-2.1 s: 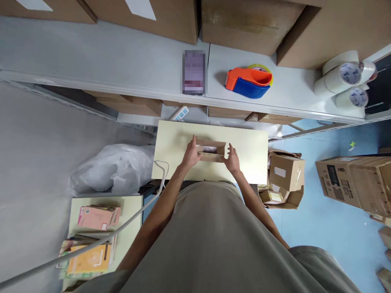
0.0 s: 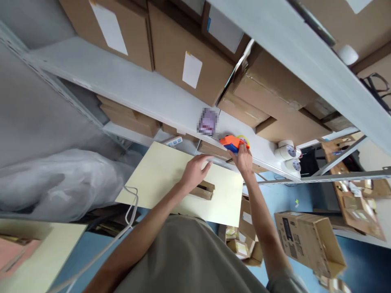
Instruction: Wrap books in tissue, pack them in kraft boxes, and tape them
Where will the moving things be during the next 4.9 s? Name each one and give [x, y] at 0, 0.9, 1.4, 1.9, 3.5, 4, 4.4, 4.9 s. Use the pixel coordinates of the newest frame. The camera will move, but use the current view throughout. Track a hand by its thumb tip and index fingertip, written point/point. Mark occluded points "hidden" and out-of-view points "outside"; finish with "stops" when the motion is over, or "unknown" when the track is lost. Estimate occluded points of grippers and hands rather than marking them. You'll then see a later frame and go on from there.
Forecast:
orange and blue tape dispenser: [235, 144] [197, 182] [187, 190] [185, 199] [190, 185] [189, 185] [191, 184] [215, 193]
left hand: [211, 162]/[215, 158] [177, 182]/[181, 177] [169, 185]/[174, 181] [169, 191]/[173, 190] [190, 181]/[189, 184] [189, 188]/[188, 179] [195, 188]/[197, 181] [190, 193]/[195, 183]
right hand: [229, 149]/[237, 144] [194, 196]/[205, 188] [186, 205]/[199, 195] [186, 213]/[198, 199] [183, 186]/[198, 193] [182, 186]/[197, 192] [185, 186]/[200, 192] [209, 195]/[221, 199]

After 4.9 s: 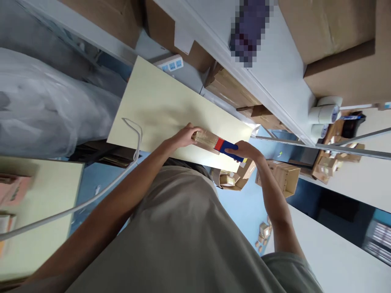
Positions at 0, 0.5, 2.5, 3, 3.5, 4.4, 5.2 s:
small kraft cardboard box: [206, 140] [206, 141] [214, 149] [208, 143] [196, 137] stops
orange and blue tape dispenser: [229, 150] [227, 148] [234, 162] [234, 154] [211, 168] [212, 195] [218, 178]
left hand: [196, 143]/[202, 133] [200, 135]/[196, 129] [213, 139]/[209, 138] [201, 144]/[198, 144] [190, 159]/[187, 154] [205, 191]/[205, 190] [210, 174]/[207, 173]
right hand: [221, 152]/[234, 157] [221, 149]/[228, 153] [232, 164]/[233, 166] [236, 154]/[227, 154] [209, 172]/[209, 168] [210, 200]/[214, 190] [219, 183]/[220, 175]

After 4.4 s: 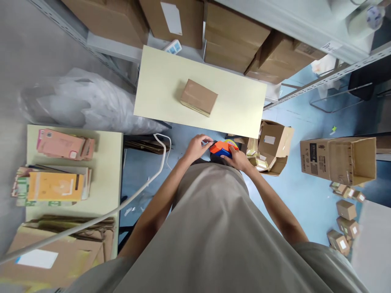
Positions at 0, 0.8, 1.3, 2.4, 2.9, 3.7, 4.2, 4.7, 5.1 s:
small kraft cardboard box: [199, 98] [199, 98] [199, 98] [199, 98] [197, 94] [211, 90] [215, 100] [212, 104] [210, 108]
orange and blue tape dispenser: [223, 150] [226, 136] [232, 128] [225, 131] [225, 130] [220, 126] [221, 119] [216, 128] [233, 122]
left hand: [212, 143]/[212, 142] [218, 131]/[217, 133] [200, 120]/[200, 120] [193, 111]/[188, 110] [213, 100]/[209, 104] [219, 108]/[207, 89] [217, 117]/[209, 92] unknown
right hand: [222, 156]/[227, 149] [231, 139]/[232, 134] [235, 130]/[238, 125] [221, 132]/[226, 130] [224, 132]/[228, 129] [227, 128]/[226, 124] [228, 120]/[226, 117] [221, 128]/[217, 128] [240, 122]/[236, 121]

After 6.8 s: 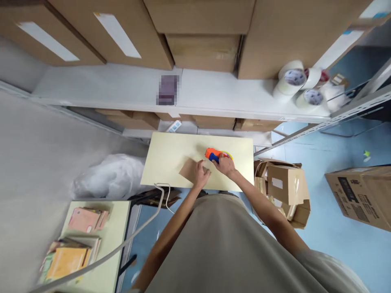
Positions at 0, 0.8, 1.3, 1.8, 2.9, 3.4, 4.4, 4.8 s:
small kraft cardboard box: [194, 171] [181, 171] [192, 172] [200, 172] [211, 178] [218, 175] [273, 176] [268, 171]
orange and blue tape dispenser: [218, 156] [214, 89] stops
left hand: [208, 169]/[207, 160] [187, 123]/[194, 115] [192, 156]/[190, 161] [189, 168]/[189, 170] [191, 183]/[194, 175] [202, 175]/[202, 174] [286, 176]/[291, 173] [262, 188]/[266, 186]
right hand: [213, 160]/[219, 157] [212, 97]/[216, 87] [208, 173]/[204, 180] [208, 173]/[208, 182] [213, 191]/[215, 183] [227, 186]/[226, 186] [290, 202]/[282, 199] [277, 196]/[270, 195]

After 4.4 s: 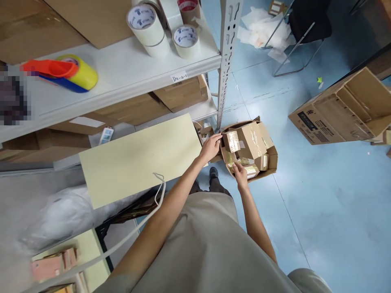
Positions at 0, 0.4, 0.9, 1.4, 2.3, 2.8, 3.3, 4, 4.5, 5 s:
thin yellow-orange book: [56, 291] [56, 291] [56, 291] [56, 291] [56, 291] outside [93, 282] [76, 221] [104, 181] [93, 182]
left hand: [218, 141]/[224, 136] [201, 163]/[206, 159] [164, 199]/[169, 193] outside/[96, 289] outside outside outside [55, 260]/[72, 249] [86, 199]/[93, 191] [56, 204]/[75, 194]
right hand: [233, 163]/[231, 162] [219, 163]/[218, 164] [169, 198]/[175, 194] outside/[103, 291] outside outside outside/[92, 280] [76, 245]/[91, 228] [73, 195]/[91, 185] [55, 197]/[78, 191]

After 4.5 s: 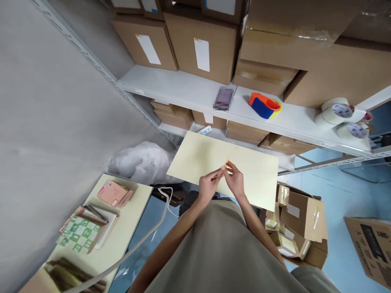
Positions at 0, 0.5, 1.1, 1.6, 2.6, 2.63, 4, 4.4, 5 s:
thin yellow-orange book: [225, 167] [222, 163] [210, 159] [208, 166] [210, 160] [210, 160] [204, 165] [193, 151] [174, 142]
left hand: [222, 174]/[224, 171] [210, 164]/[210, 164] [213, 168]/[215, 166] [198, 166]/[197, 164] [195, 163]/[196, 165] [194, 163]/[196, 164] [194, 164]/[193, 165] [181, 154]/[184, 149] [151, 162]/[149, 159]
right hand: [222, 167]/[224, 166] [228, 164]/[224, 166] [210, 165]/[209, 167] [216, 163]/[214, 164] [223, 160]/[224, 160] [223, 160]/[224, 160] [213, 167]/[213, 167] [200, 156]/[202, 156] [159, 153]/[165, 155]

